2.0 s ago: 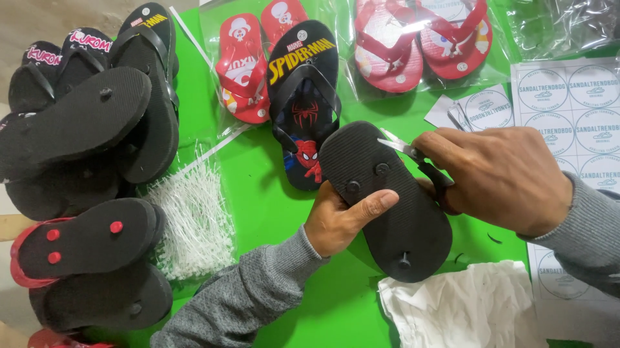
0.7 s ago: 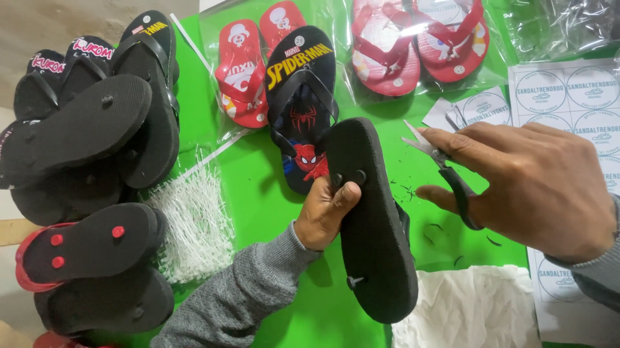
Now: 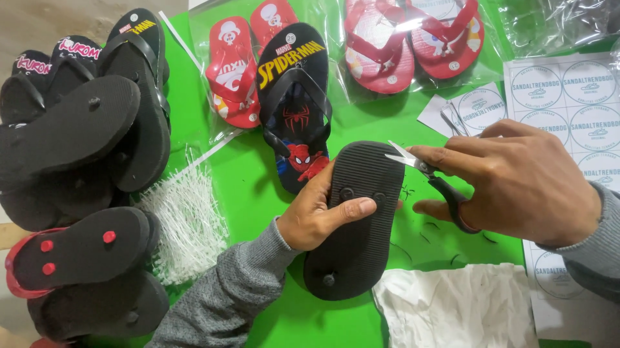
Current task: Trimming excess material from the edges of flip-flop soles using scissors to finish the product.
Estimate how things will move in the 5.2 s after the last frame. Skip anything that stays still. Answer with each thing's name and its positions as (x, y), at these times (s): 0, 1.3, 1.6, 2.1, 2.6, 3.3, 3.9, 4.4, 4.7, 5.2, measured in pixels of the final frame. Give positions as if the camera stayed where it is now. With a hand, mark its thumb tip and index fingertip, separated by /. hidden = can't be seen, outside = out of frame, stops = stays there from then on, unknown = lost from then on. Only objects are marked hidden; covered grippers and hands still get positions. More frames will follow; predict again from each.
black flip-flop: (355, 222) (356, 262) (355, 263) (389, 236) (374, 185) (341, 161) (342, 159) (347, 159) (345, 158) (351, 163)
small scissors with black and pink handles: (432, 176) (449, 233) (453, 233) (510, 200) (521, 188) (459, 202) (463, 205) (459, 208) stops
left hand: (372, 204)/(381, 165) (385, 261)/(408, 220) (385, 263)/(407, 221) (319, 157)/(388, 176) (390, 234)/(398, 205) (369, 194)/(370, 169) (365, 193)/(355, 148) (370, 196)/(368, 161) (369, 194)/(366, 161) (375, 202)/(378, 179)
right hand: (416, 208)/(413, 152) (440, 268)/(435, 214) (446, 265)/(440, 215) (476, 238)/(460, 208) (476, 209)/(470, 179) (430, 223)/(453, 181) (442, 222)/(458, 188) (436, 230)/(456, 190) (442, 228)/(457, 195) (445, 234)/(460, 199)

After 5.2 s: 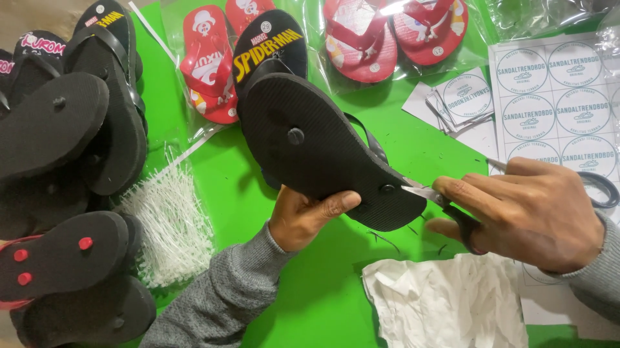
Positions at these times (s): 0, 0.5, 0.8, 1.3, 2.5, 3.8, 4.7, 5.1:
black flip-flop: (331, 157) (340, 167) (368, 212) (383, 224) (302, 148) (320, 154) (340, 159) (339, 158)
small scissors with black and pink handles: (445, 203) (463, 198) (461, 242) (485, 285) (424, 156) (452, 176) (437, 201) (438, 200)
left hand: (358, 196)/(360, 172) (359, 210)/(359, 171) (383, 261)/(408, 193) (396, 273)/(407, 244) (318, 172)/(292, 132) (353, 187)/(346, 153) (365, 197)/(364, 168) (364, 197)/(367, 172)
right hand: (429, 226)/(445, 189) (445, 253)/(451, 194) (477, 291)/(447, 242) (519, 336)/(434, 284) (431, 181)/(457, 180) (434, 206)/(453, 165) (420, 223)/(440, 181) (421, 217)/(445, 186)

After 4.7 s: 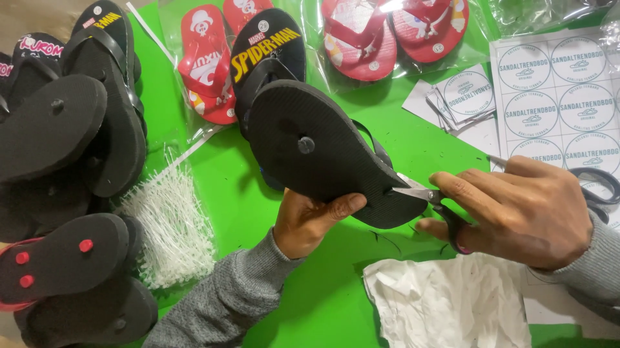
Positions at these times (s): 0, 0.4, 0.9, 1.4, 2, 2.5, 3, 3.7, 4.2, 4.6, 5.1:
black flip-flop: (339, 159) (338, 159) (341, 162) (345, 163) (344, 164) (333, 155) (333, 178) (353, 240) (415, 307) (426, 314) (421, 236)
small scissors with black and pink handles: (438, 201) (439, 200) (438, 202) (435, 201) (435, 199) (443, 185) (444, 193) (451, 259) (403, 229) (377, 233) (338, 186)
left hand: (364, 198)/(364, 169) (364, 198)/(367, 173) (366, 200)/(369, 170) (371, 202)/(374, 181) (370, 205)/(372, 182) (355, 194)/(346, 157) (337, 215)/(343, 191) (359, 239)/(394, 177) (395, 237)/(434, 229) (395, 242)/(427, 249) (352, 192)/(377, 185)
right hand: (420, 223)/(440, 181) (422, 217)/(445, 186) (423, 210)/(449, 189) (427, 206)/(445, 185) (435, 201)/(443, 185) (423, 211)/(443, 173) (423, 228)/(434, 185) (489, 321)/(425, 284) (425, 259)/(380, 212) (472, 305)/(415, 277) (475, 203)/(476, 200)

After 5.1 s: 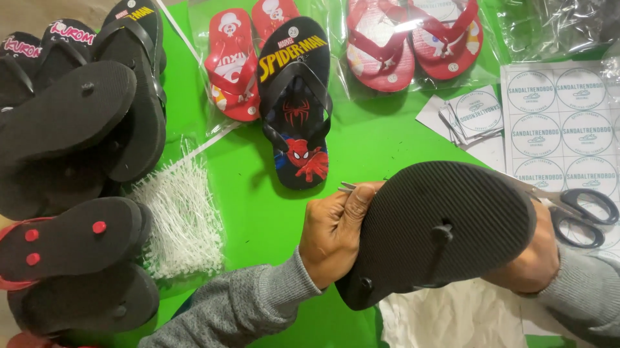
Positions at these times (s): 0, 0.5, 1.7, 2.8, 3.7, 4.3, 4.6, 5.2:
black flip-flop: (431, 237) (449, 248) (379, 172) (365, 144) (339, 154) (342, 155) (342, 155) (351, 163)
small scissors with black and pink handles: (349, 188) (369, 197) (454, 191) (469, 184) (434, 207) (433, 210) (432, 208) (439, 204)
left hand: (369, 190)/(389, 187) (388, 200)/(410, 192) (353, 173)/(342, 149) (351, 180)/(327, 130) (361, 194)/(375, 159) (362, 195)/(370, 156) (365, 198)/(371, 162) (385, 205)/(388, 184)
right hand: (481, 211)/(481, 208) (459, 215)/(459, 205) (426, 210)/(446, 184) (436, 211)/(453, 182) (419, 218)/(434, 186) (417, 222)/(436, 197) (407, 228)/(431, 192) (431, 214)/(440, 189)

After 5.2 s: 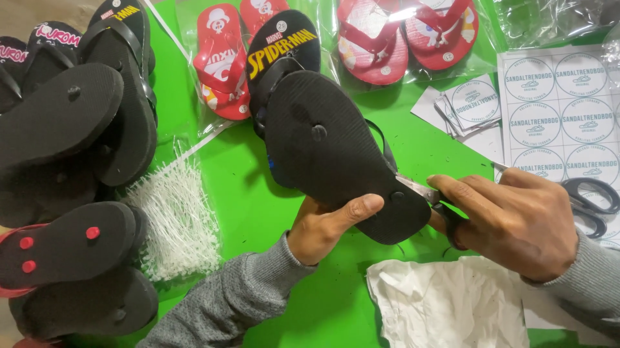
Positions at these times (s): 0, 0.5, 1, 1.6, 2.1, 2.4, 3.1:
black flip-flop: (345, 160) (345, 157) (345, 156) (315, 144) (309, 169) (311, 170) (314, 168)
small scissors with black and pink handles: (436, 200) (438, 203) (435, 198) (439, 194) (437, 207) (437, 210) (434, 214)
left hand: (380, 203)/(383, 181) (378, 198)/(380, 177) (378, 196)/(381, 182) (342, 173)/(340, 143) (389, 212)/(400, 183) (390, 215)/(401, 191) (389, 221)/(404, 189)
right hand: (427, 211)/(437, 185) (426, 211)/(441, 188) (422, 208)/(440, 184) (416, 217)/(440, 185) (416, 227)/(442, 193) (418, 223)/(450, 205) (411, 241)/(444, 208)

